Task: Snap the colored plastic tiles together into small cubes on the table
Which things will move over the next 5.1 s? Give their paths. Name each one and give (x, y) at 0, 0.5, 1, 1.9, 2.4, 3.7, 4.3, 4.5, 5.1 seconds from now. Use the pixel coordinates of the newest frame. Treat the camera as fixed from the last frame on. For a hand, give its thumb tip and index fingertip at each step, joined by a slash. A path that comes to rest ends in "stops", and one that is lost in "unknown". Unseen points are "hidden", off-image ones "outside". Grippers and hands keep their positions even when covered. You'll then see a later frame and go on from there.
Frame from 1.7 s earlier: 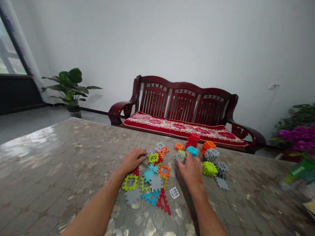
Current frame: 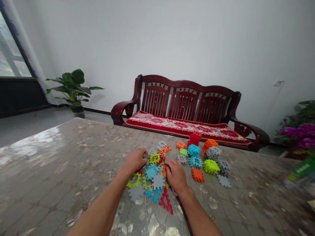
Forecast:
gray open-frame tile: (149, 156) (144, 154) (144, 153) (140, 153) hidden (140, 154) stops
orange open-frame tile: (164, 171) (165, 170) (165, 170) (165, 171) (166, 170) (171, 161) (171, 165) stops
yellow open-frame tile: (168, 182) (168, 182) (168, 182) (168, 182) (168, 182) (164, 166) (159, 170) stops
light blue square tile: (155, 168) (150, 161) (148, 164) stops
left hand: (144, 159)/(147, 156) (142, 153)/(143, 149) (145, 149)/(143, 146) (137, 149)/(140, 145) (141, 153)/(145, 149) (159, 164)/(162, 160) (147, 156)/(152, 156) (139, 150)/(144, 149) (135, 150)/(140, 148)
right hand: (169, 166)/(164, 165) (169, 166)/(164, 165) (169, 167)/(164, 165) (169, 166)/(164, 164) (171, 168)/(166, 161) (175, 159)/(175, 154) (176, 162)/(173, 156) (176, 164)/(172, 156) (171, 170)/(167, 159)

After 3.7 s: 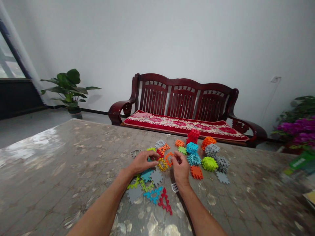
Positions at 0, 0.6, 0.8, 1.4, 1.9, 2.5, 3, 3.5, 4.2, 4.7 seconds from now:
orange open-frame tile: (170, 159) (169, 164) (169, 164) (167, 165) (167, 166) (167, 165) (168, 160) (168, 162) (166, 164) (166, 165)
yellow open-frame tile: (162, 165) (157, 169) stops
left hand: (157, 163)/(160, 159) (145, 155)/(151, 155) (137, 150)/(142, 148) (133, 150)/(138, 148) (133, 150)/(138, 148) stops
right hand: (174, 157)/(174, 153) (175, 160)/(171, 154) (174, 162)/(170, 154) (170, 168)/(166, 157) (166, 167)/(165, 158) (168, 169)/(165, 157) (169, 165)/(169, 151) (170, 166)/(166, 155) (172, 165)/(166, 158) (172, 165)/(166, 159)

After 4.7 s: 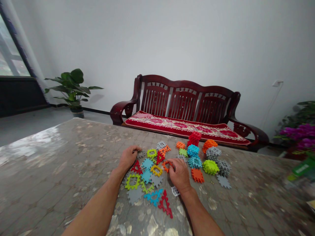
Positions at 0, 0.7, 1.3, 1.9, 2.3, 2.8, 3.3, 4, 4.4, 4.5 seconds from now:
yellow open-frame tile: (157, 170) (157, 170) (157, 170) (156, 169) (160, 164) (161, 165) hidden hidden (167, 163) (167, 163)
solid gray square tile: (135, 194) (135, 194) (135, 194) (135, 194) (135, 194) (135, 194) (135, 194) (134, 194) (142, 184) (142, 183)
lime green open-frame tile: (133, 182) (133, 182) (133, 182) (133, 182) (133, 182) (133, 182) (133, 182) (133, 182) (143, 172) (143, 172)
lime green open-frame tile: (148, 186) (148, 186) (148, 186) (148, 186) (148, 186) (148, 186) (148, 186) (142, 182) hidden hidden
right hand: (173, 167)/(167, 161) (172, 167)/(166, 162) (172, 168)/(165, 163) (160, 173)/(157, 173) (165, 166)/(162, 167) (169, 167)/(164, 166) (150, 186)/(148, 169) (143, 188)/(140, 172) (146, 183)/(142, 175) (148, 181)/(143, 174)

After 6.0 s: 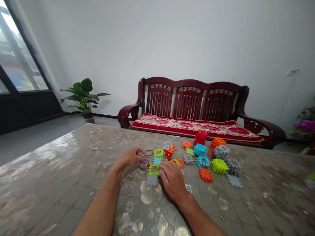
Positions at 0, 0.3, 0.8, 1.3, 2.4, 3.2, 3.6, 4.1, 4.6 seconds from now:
gray lattice square tile: (145, 162) (156, 158) (162, 162) (166, 159) (161, 165) (238, 162) (237, 163) (235, 164) hidden
left hand: (140, 161)/(144, 155) (155, 160)/(154, 156) (164, 158)/(160, 158) (164, 159)/(162, 156) (169, 168)/(171, 162) (134, 150)/(135, 145) (136, 151)/(137, 147) (137, 151)/(138, 148) (138, 152)/(141, 149)
right hand: (161, 171)/(157, 166) (163, 168)/(163, 158) (163, 170)/(163, 156) (171, 163)/(167, 160) (161, 173)/(161, 155) (237, 165)/(242, 158) (236, 165)/(241, 159) (233, 166)/(237, 159) (220, 166)/(217, 162)

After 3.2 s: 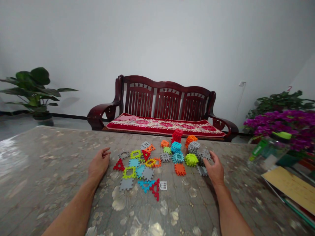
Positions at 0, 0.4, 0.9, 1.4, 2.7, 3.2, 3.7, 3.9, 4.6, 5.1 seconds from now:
solid gray square tile: (148, 173) (148, 173) (148, 173) (148, 173) (150, 174) (195, 163) (204, 167) (204, 168) (200, 170) (200, 170)
left hand: (107, 155)/(108, 149) (109, 156)/(111, 151) (110, 156)/(113, 152) (112, 156)/(116, 153) (112, 157)/(117, 154) (113, 157)/(116, 154) (113, 157)/(116, 154) (113, 157)/(117, 155) (118, 157)/(121, 156) (118, 158)/(121, 156)
right hand: (205, 158)/(209, 152) (204, 158)/(208, 152) (203, 159)/(206, 153) (191, 160)/(190, 157) (154, 181)/(150, 167) (197, 168)/(197, 156) (208, 172)/(205, 164) (207, 173)/(204, 167) (206, 171)/(202, 169) (145, 198)/(140, 193)

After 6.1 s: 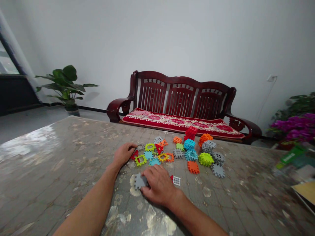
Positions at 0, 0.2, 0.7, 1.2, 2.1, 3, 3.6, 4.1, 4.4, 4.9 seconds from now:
orange open-frame tile: (169, 157) (169, 157) (169, 157) (169, 157) (169, 157) (169, 157) (167, 157) (163, 164) (161, 168) (159, 168)
yellow open-frame tile: (163, 157) (163, 157) (163, 157) (163, 157) (163, 157) (163, 157) (159, 157) (155, 161) stops
solid gray square tile: (140, 181) (157, 173) (218, 159) (218, 169) stops
light blue square tile: (155, 162) (155, 162) (155, 162) (155, 162) (155, 162) (155, 162) (151, 165) (143, 168) stops
left hand: (133, 148)/(137, 147) (133, 149)/(137, 147) (133, 148)/(136, 147) (133, 148)/(136, 147) (133, 149)/(136, 147) (133, 148)/(137, 147) (134, 149)/(138, 145) (135, 149)/(139, 145) (137, 150)/(140, 147) (140, 151)/(141, 149)
right hand: (143, 186)/(142, 177) (163, 179)/(159, 168) (219, 166)/(226, 157) (222, 171)/(226, 163) (217, 170)/(224, 163) (168, 181)/(165, 174) (162, 169)/(158, 162) (165, 167)/(159, 162) (165, 168)/(158, 166) (166, 167)/(159, 167)

